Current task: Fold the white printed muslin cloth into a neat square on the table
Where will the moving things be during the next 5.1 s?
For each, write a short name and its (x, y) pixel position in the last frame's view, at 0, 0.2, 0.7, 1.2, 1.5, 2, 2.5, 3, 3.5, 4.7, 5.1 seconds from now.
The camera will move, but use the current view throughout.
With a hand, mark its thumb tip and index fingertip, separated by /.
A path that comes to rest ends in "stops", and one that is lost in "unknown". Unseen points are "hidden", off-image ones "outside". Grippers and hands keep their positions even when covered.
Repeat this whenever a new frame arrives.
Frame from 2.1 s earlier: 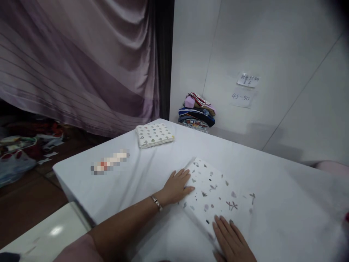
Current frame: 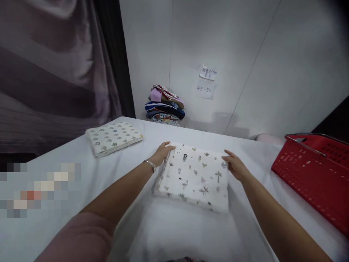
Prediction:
white printed muslin cloth: (194, 175) (194, 177) (193, 169) (194, 167) (194, 167) (194, 167) (194, 167) (193, 167) (193, 168) stops
left hand: (175, 147)/(171, 144) (178, 154)/(171, 150) (178, 152)/(172, 145) (172, 169)/(173, 162) (176, 179)/(177, 178) (176, 179)/(178, 179) (176, 177)/(176, 180) (174, 177)/(175, 179) (171, 179)/(178, 177) (160, 179)/(164, 179) (163, 172)/(160, 175)
right hand: (222, 158)/(224, 151) (216, 162)/(219, 158) (213, 157)/(217, 153) (216, 180)/(213, 172) (207, 188)/(203, 184) (207, 187)/(203, 187) (206, 186)/(202, 183) (208, 186)/(201, 183) (206, 188)/(200, 185) (206, 195)/(200, 190) (205, 195)/(200, 190)

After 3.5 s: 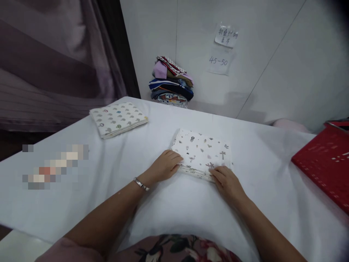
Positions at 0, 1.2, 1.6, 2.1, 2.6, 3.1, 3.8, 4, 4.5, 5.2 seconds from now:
left hand: (177, 165)/(184, 163) (165, 164)/(169, 164) (168, 157)/(165, 160) (167, 158)/(165, 160) (170, 155)/(167, 154) (176, 141)/(173, 144) (183, 150)/(180, 141) (182, 150)/(180, 141) (176, 150)/(170, 145) (185, 170)/(184, 161)
right hand: (214, 176)/(208, 172) (213, 183)/(208, 177) (213, 183)/(208, 177) (215, 182)/(211, 176) (214, 181)/(210, 178) (214, 180)/(210, 178) (213, 163)/(213, 153) (211, 165)/(212, 155) (228, 169)/(232, 158) (243, 178)/(243, 188)

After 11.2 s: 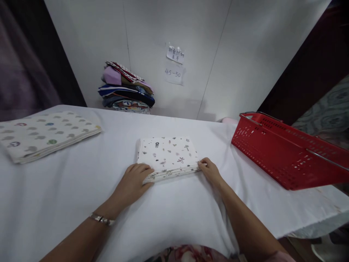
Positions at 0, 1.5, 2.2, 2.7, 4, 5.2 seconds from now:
white printed muslin cloth: (168, 156) (171, 161) (171, 162) (170, 162) (177, 156) (176, 156)
left hand: (152, 181)/(155, 172) (146, 173)/(148, 178) (152, 157)/(149, 148) (153, 157)/(150, 149) (154, 157)/(148, 152) (153, 180)/(152, 184)
right hand: (200, 162)/(200, 165) (179, 183)/(176, 166) (179, 183)/(175, 166) (180, 150)/(183, 141) (194, 150)/(199, 143) (160, 175)/(157, 179)

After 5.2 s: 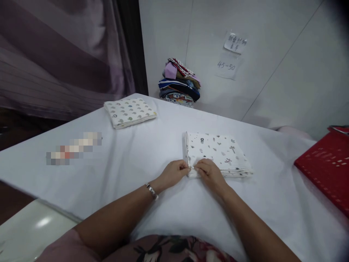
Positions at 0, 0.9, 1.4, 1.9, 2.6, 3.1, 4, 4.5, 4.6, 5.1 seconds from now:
left hand: (190, 170)/(188, 172) (188, 171)/(189, 173) (190, 172)/(189, 175) (188, 169)/(188, 173) (189, 171)/(187, 174) (189, 171)/(187, 173) (190, 170)/(187, 173) (188, 172)/(189, 168) (190, 172)/(193, 165) (189, 171)/(192, 169)
right hand: (197, 168)/(193, 170) (196, 168)/(192, 169) (198, 170)/(193, 168) (195, 172)/(192, 169) (195, 169)/(192, 168) (197, 168)/(194, 166) (199, 169)/(196, 165) (194, 173)/(190, 168) (194, 173)/(190, 169) (241, 167)/(237, 162)

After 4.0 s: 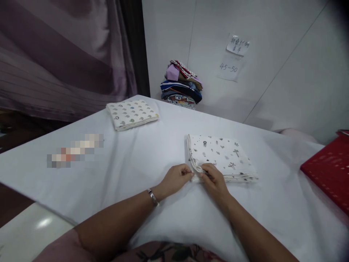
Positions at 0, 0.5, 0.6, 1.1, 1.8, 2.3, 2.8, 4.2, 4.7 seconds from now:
left hand: (193, 174)/(191, 177) (191, 176)/(192, 171) (193, 177)/(196, 169) (192, 176)/(195, 172) (193, 176)/(195, 174) (193, 176)/(195, 174) (192, 178)/(196, 175) stops
right hand: (203, 173)/(199, 170) (198, 178)/(193, 172) (197, 177)/(193, 173) (246, 171)/(242, 166) (257, 172)/(252, 166) (256, 174)/(251, 168) (250, 171)/(252, 157) (178, 150)/(183, 140) (190, 145)/(195, 136)

